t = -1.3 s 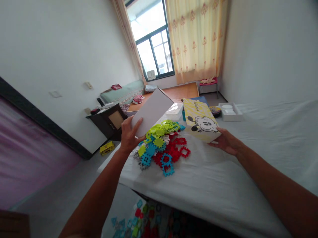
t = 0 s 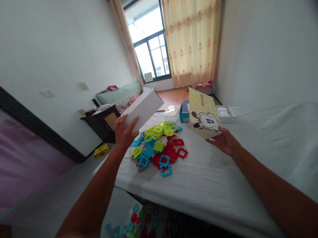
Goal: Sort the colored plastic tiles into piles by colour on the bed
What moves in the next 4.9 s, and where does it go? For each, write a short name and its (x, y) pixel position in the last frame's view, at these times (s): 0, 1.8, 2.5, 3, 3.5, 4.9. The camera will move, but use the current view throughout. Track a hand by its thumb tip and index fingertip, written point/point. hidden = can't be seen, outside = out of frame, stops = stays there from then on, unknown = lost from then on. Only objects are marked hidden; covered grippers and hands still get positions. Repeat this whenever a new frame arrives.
white cardboard box: (143, 110) (233, 112) stops
yellow Mickey Mouse box lid: (203, 114) (252, 110) stops
left hand: (138, 130)/(137, 118) (154, 156)/(155, 151) (166, 149)/(170, 144) (132, 149)/(131, 147) (148, 147)/(142, 141) (138, 135)/(138, 135)
right hand: (218, 127)/(210, 124) (266, 104)/(263, 102) (174, 130)/(172, 129) (160, 149)/(156, 142) (182, 149)/(179, 131) (170, 127)/(173, 123)

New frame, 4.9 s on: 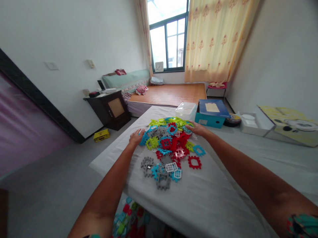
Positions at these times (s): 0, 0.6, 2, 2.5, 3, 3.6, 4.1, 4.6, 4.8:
heap of colored plastic tiles: (169, 147) (168, 148) (208, 148) (213, 157) (212, 160) (213, 160) (212, 160) (220, 162) (219, 162)
left hand: (146, 129)/(144, 129) (144, 117)/(148, 119) (203, 131)/(206, 132) (175, 116)/(173, 113) (182, 121)/(181, 122) (196, 120)/(196, 124) (182, 119)/(183, 124) (187, 128)/(190, 128) (190, 160)/(193, 149)
right hand: (184, 127)/(187, 123) (199, 135)/(195, 132) (239, 180)/(230, 165) (277, 156)/(267, 149) (266, 157)/(261, 151) (267, 155)/(260, 151) (269, 156)/(260, 151) (276, 154)/(262, 151) (270, 162)/(260, 152)

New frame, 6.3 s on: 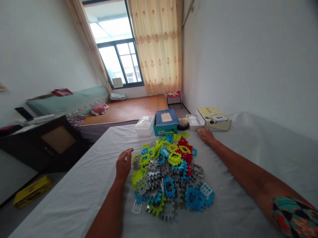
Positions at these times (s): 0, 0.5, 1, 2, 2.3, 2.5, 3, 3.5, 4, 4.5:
red plastic tile: hidden hidden hidden hidden hidden hidden (189, 160) (191, 157) (229, 145) hidden
left hand: (130, 152)/(134, 150) (130, 152)/(133, 150) (130, 153)/(134, 151) (130, 154)/(133, 151) (140, 150)/(141, 149) (133, 151)/(135, 152) (133, 154)/(135, 154) (135, 153)/(136, 154) stops
right hand: (198, 130)/(198, 132) (212, 129)/(213, 131) (173, 131)/(173, 128) (191, 139)/(187, 134) (197, 148)/(193, 145) (194, 152)/(189, 148) (194, 159)/(188, 148) (195, 156)/(194, 151) (231, 141)/(227, 139) (227, 139)/(227, 135)

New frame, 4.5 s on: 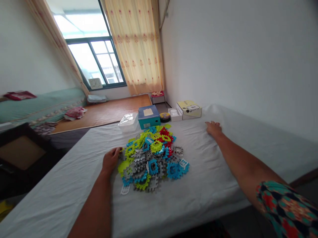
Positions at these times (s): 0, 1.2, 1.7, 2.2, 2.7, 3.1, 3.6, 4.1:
red plastic tile: hidden hidden hidden (172, 141) (185, 132) (207, 125) stops
left hand: (121, 148)/(122, 149) (122, 149)/(123, 149) (121, 149)/(123, 149) (122, 149)/(123, 150) (122, 149)/(124, 150) (131, 150)/(132, 146) stops
right hand: (199, 124)/(199, 122) (219, 124)/(217, 121) (212, 127)/(210, 123) (173, 146)/(168, 139) (186, 128)/(187, 127) (208, 124)/(207, 121) (172, 142)/(167, 139) (175, 149)/(171, 144)

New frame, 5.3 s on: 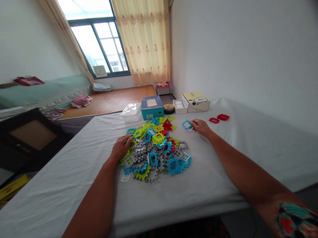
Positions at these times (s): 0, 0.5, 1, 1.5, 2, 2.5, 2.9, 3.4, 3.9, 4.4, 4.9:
blue plastic tile: (187, 124) (211, 121) (240, 122) (245, 130) (246, 134) stops
blue plastic tile: hidden hidden hidden hidden (176, 164) (183, 150) (245, 130) stops
blue plastic tile: hidden hidden hidden hidden hidden hidden hidden (164, 142) (165, 136) (179, 126) (244, 128)
right hand: (190, 122)/(190, 125) (215, 118)/(214, 119) (246, 121)/(244, 121) (240, 130)/(244, 128) (200, 140)/(196, 135) (187, 156)/(182, 145) (241, 131)/(247, 129) (174, 136)/(174, 134) (168, 137)/(168, 136) (180, 124)/(182, 124) (252, 127)/(250, 128)

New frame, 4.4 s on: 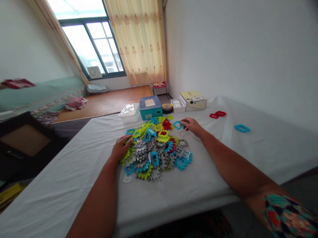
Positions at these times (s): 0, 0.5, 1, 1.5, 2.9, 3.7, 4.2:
blue plastic tile: (178, 125) (239, 124) stops
lime green plastic tile: (163, 137) (163, 137) (163, 137) (171, 135) (215, 130) (215, 132) (215, 132)
lime green plastic tile: hidden hidden hidden hidden hidden (173, 135) (213, 127)
right hand: (179, 123)/(180, 123) (247, 123)/(245, 124) (181, 133)/(176, 129) (173, 136)/(172, 137) (213, 129)/(213, 126) (174, 135)/(172, 133) (212, 123)/(210, 124)

